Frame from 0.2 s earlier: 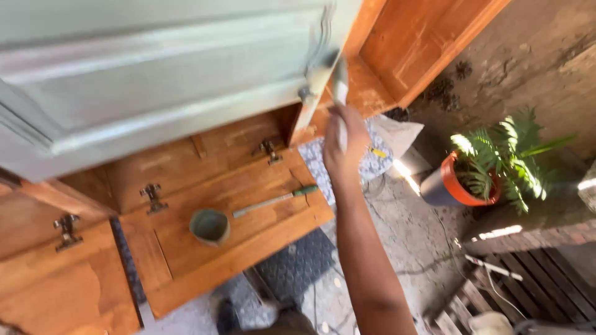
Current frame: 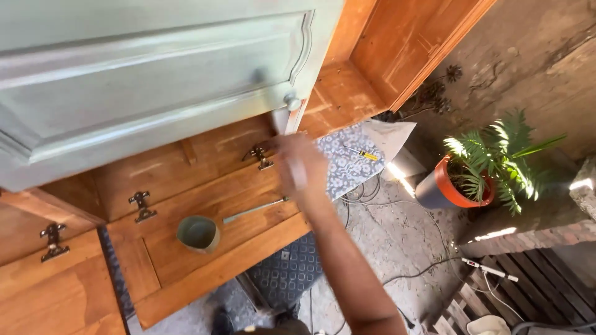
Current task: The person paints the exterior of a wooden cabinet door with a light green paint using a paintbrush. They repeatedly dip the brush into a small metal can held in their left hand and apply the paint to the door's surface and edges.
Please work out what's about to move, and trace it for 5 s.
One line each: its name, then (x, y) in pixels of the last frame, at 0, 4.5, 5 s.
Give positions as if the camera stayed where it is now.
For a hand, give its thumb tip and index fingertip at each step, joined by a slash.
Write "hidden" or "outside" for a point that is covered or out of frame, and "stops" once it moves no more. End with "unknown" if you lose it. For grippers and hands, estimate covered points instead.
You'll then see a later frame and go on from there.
white-handled paintbrush: (287, 147) (352, 81) (346, 107)
right hand: (284, 150)/(277, 144) (359, 100)/(354, 98) (352, 122)/(348, 124)

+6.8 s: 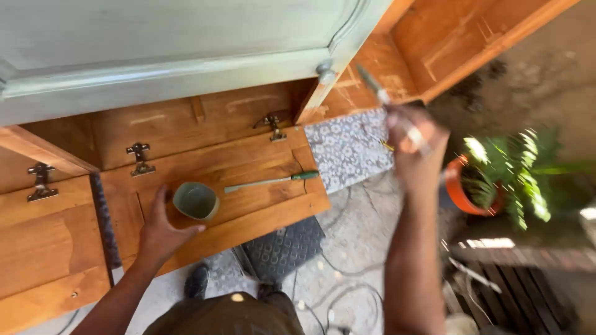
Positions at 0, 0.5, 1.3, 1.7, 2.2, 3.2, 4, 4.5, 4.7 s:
white-handled paintbrush: (386, 102) (299, 101) (260, 120) (147, 166) outside outside outside hidden hidden
small metal paint can: (196, 203) (203, 198) (201, 214) (78, 276) outside outside outside outside outside
left hand: (202, 227)/(163, 184) (216, 220)/(190, 184) (205, 236)/(195, 199) (109, 296)/(69, 255) outside outside outside outside outside
right hand: (382, 116)/(380, 108) (304, 117)/(299, 113) (263, 146)/(259, 137) (169, 196)/(165, 188) (22, 204)/(11, 195) outside outside unknown

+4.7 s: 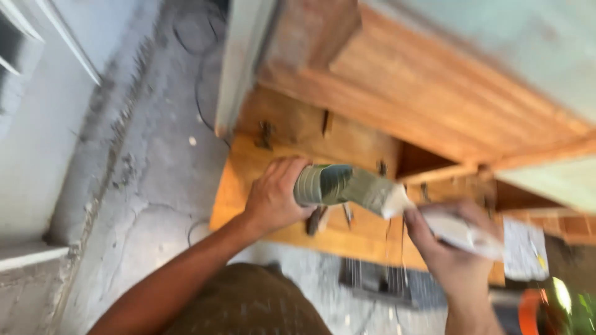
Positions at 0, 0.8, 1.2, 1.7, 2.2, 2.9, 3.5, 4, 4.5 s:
white-handled paintbrush: (410, 207) (372, 90) (491, 150) (561, 172) (465, 136) outside (458, 108) (354, 67) outside
small metal paint can: (323, 185) (247, 179) (239, 187) (253, 196) (287, 215) (290, 229) (225, 191) (222, 196) (263, 210)
left hand: (315, 208)/(310, 165) (248, 207)/(231, 161) (245, 214)/(226, 169) (260, 224)/(237, 176) (297, 242)/(275, 201) (305, 254)/(278, 209) (232, 219)/(214, 167) (233, 228)/(210, 175) (274, 239)/(250, 192)
right hand: (411, 210)/(423, 213) (371, 111)/(374, 108) (477, 168)/(488, 163) (556, 186)/(564, 185) (461, 164)/(458, 154) (572, 205)/(575, 202) (438, 143)/(442, 124) (369, 112)/(365, 110) outside

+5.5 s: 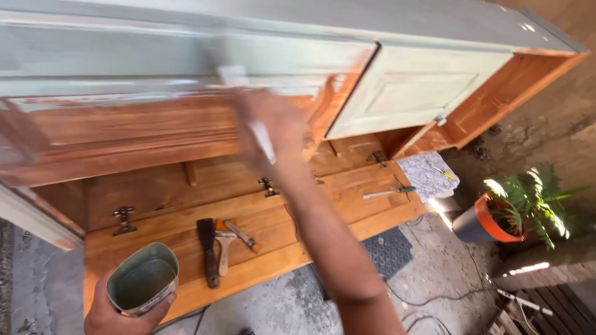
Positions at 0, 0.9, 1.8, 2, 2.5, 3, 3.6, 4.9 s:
white-handled paintbrush: (237, 88) (287, 107) (257, 101) (154, 126) (294, 87) (315, 109) (36, 286) (32, 17)
small metal paint can: (143, 280) (189, 275) (172, 275) (146, 275) (31, 313) (7, 306) (60, 298) (68, 255)
left hand: (173, 297)/(128, 272) (218, 290)/(175, 266) (190, 295)/(148, 266) (162, 296)/(120, 264) outside/(9, 296) outside (68, 332)/(26, 279) (83, 285)/(35, 241)
right hand: (258, 106)/(254, 110) (313, 125)/(308, 122) (259, 112)/(253, 108) (171, 138)/(164, 132) (302, 100)/(299, 87) (323, 131)/(317, 130) (25, 297)/(27, 283) (17, 3)/(61, 2)

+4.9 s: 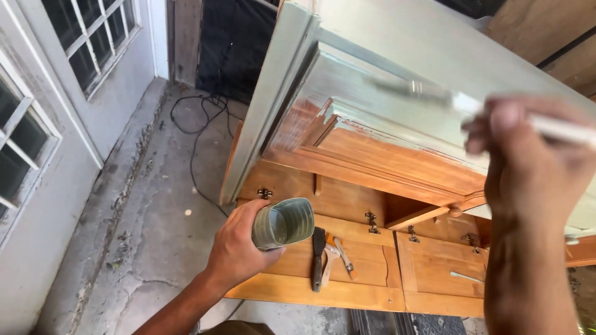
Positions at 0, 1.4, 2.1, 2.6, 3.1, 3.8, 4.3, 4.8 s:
white-handled paintbrush: (475, 107) (494, 108) (519, 127) (557, 148) (589, 164) outside outside outside
small metal paint can: (282, 223) (276, 234) (282, 236) (299, 239) (319, 243) (340, 249) (359, 253) (364, 255)
left hand: (282, 250)/(269, 203) (278, 262)/(262, 216) (283, 263)/(269, 217) (301, 266)/(286, 222) (323, 268)/(308, 224) (347, 276)/(329, 232) (368, 279)/(348, 238) (373, 283)/(352, 239)
right hand: (497, 107)/(496, 104) (519, 109)/(520, 104) (543, 127)/(545, 126) (576, 151)/(576, 147) outside outside outside outside

